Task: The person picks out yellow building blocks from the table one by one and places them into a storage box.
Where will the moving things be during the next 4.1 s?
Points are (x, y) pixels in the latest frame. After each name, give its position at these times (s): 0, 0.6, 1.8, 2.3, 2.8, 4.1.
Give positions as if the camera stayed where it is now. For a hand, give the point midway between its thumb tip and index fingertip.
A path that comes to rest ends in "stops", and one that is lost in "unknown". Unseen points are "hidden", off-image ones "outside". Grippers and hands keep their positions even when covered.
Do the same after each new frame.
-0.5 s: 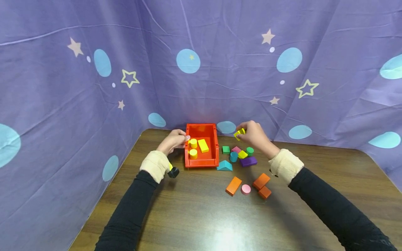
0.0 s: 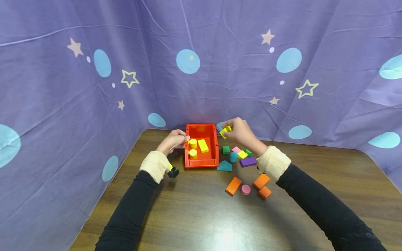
small yellow block: (225, 131) (215, 132) (209, 146) (209, 148) (206, 151) (204, 154)
right hand: (218, 131) (208, 132) (202, 145) (203, 144) (198, 146) (196, 152)

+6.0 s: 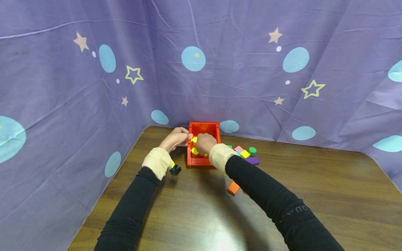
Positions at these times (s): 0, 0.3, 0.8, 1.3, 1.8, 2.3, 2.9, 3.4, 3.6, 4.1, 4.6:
right hand: (197, 151) (197, 151) (198, 151) (198, 151) (199, 151) (200, 149) (204, 143) (206, 140) (209, 137) (218, 133) (229, 137)

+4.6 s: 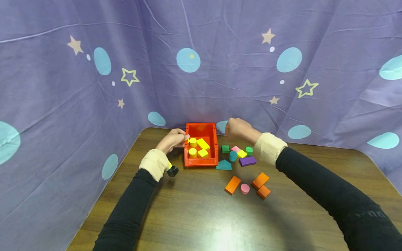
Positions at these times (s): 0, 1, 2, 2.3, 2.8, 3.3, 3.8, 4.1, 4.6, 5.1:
right hand: (225, 137) (236, 147) (237, 151) stops

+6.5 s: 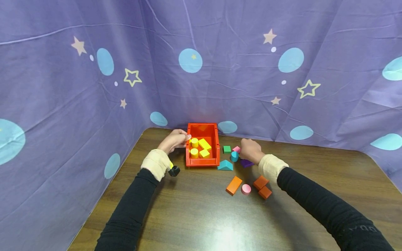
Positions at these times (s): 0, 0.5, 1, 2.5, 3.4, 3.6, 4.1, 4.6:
small yellow block: hidden hidden hidden (226, 135) (209, 137) (205, 136) (202, 132) (203, 131)
right hand: (239, 154) (239, 153) (240, 153) (224, 131) (205, 132) (202, 131) (196, 125) (194, 121)

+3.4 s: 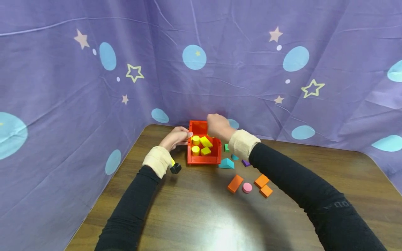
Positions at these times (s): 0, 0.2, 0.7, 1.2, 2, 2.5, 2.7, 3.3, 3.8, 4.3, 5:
small yellow block: (211, 135) (208, 134) (204, 130) (205, 129) hidden hidden hidden hidden hidden hidden hidden
right hand: (207, 131) (204, 129) (198, 123) (196, 119) (195, 123) (194, 125) (194, 127) (196, 130) stops

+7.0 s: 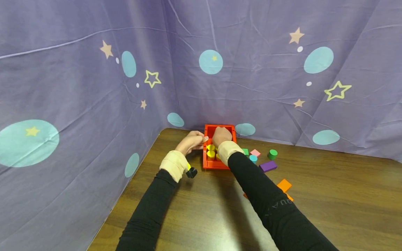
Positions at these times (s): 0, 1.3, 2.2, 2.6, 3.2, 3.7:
left hand: (202, 138) (203, 139) (202, 139) (203, 139) (202, 138) (195, 129)
right hand: (212, 136) (213, 134) (219, 131) (225, 130) (239, 132) (250, 131)

